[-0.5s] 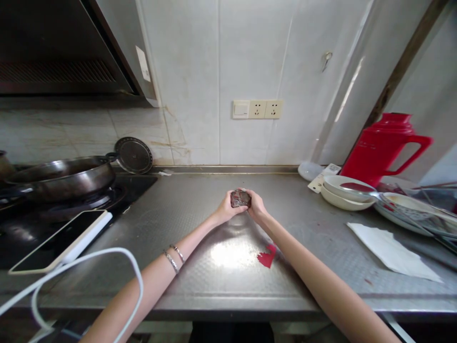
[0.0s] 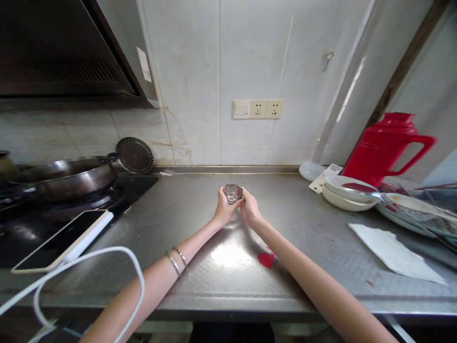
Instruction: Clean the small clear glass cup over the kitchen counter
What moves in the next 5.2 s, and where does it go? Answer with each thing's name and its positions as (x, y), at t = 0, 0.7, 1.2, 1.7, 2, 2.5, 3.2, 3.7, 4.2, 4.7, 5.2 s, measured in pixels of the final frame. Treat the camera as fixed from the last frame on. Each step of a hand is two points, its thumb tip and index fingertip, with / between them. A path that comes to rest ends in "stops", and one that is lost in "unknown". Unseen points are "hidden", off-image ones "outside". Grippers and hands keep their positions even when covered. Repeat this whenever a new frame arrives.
small clear glass cup: (233, 193) (238, 196) (237, 196) (242, 195) (241, 198) (236, 197) (242, 201) (235, 196) (242, 198) (237, 195) (237, 195)
left hand: (243, 201)/(229, 188) (244, 203)/(240, 191) (247, 205)/(233, 188) unknown
right hand: (243, 188)/(237, 190) (246, 188)/(239, 185) (247, 186)/(239, 188) (252, 183)/(242, 188) (249, 184)/(239, 190) (245, 190)/(238, 194) (251, 189)/(239, 192) (246, 190)/(236, 193) (253, 186)/(242, 191) (248, 187)/(238, 190) (253, 183)/(240, 188)

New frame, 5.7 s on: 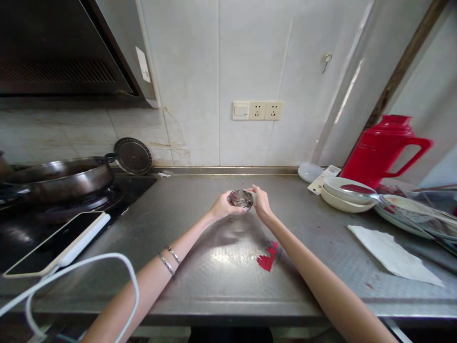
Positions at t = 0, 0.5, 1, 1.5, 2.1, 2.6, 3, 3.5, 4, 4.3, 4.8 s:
left hand: (247, 212)/(242, 195) (247, 213)/(244, 197) (248, 212)/(238, 195) (247, 208)/(243, 195) (250, 213)/(239, 190) (246, 206)/(225, 186) (248, 210)/(238, 191) (247, 206)/(233, 190) (247, 205)/(240, 192) (249, 211)/(241, 193) (246, 206)/(231, 190)
right hand: (253, 184)/(245, 192) (250, 184)/(239, 190) (249, 187)/(239, 191) (253, 187)/(242, 190) (251, 185)/(237, 190) (245, 188)/(236, 191) (255, 184)/(242, 189) (250, 185)/(238, 190) (255, 184)/(242, 189) (253, 183)/(238, 188) (247, 186)/(235, 192)

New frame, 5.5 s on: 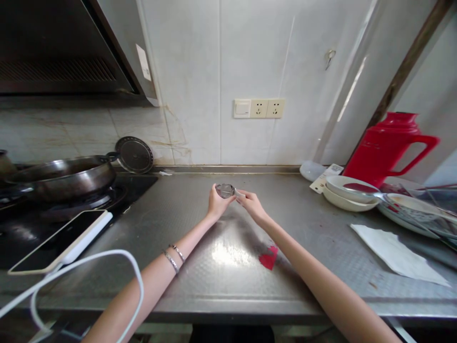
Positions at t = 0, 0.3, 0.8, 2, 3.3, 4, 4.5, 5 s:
small clear glass cup: (225, 191) (228, 190) (237, 198) (231, 192) (234, 198) (231, 191) (231, 188) (236, 194)
small white wiping tissue: (239, 194) (244, 185) (245, 191) (235, 190) (233, 194) (253, 191) (238, 210) (238, 210)
left hand: (236, 197)/(218, 182) (237, 199)/(224, 183) (244, 209)/(237, 190) (242, 201)/(231, 186) (247, 209)/(239, 189) (239, 201)/(228, 182) (237, 198)/(228, 181) (241, 205)/(235, 185)
right hand: (238, 196)/(231, 196) (249, 188)/(244, 183) (246, 191)/(241, 193) (241, 191)/(235, 193) (235, 195)/(227, 195) (255, 183)/(251, 186) (238, 196)/(235, 193) (242, 203)/(238, 187)

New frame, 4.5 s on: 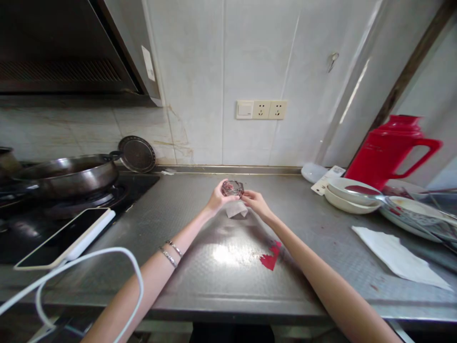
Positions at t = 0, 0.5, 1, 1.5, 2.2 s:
small clear glass cup: (233, 189) (237, 194) (240, 197) (238, 198) (253, 203)
left hand: (239, 198)/(230, 181) (243, 205)/(237, 186) (244, 210)/(241, 187) (238, 213)/(242, 192) (256, 220)/(257, 202)
right hand: (240, 196)/(237, 194) (244, 204)/(240, 187) (243, 209)/(237, 194) (239, 209)/(237, 193) (256, 217)/(251, 198)

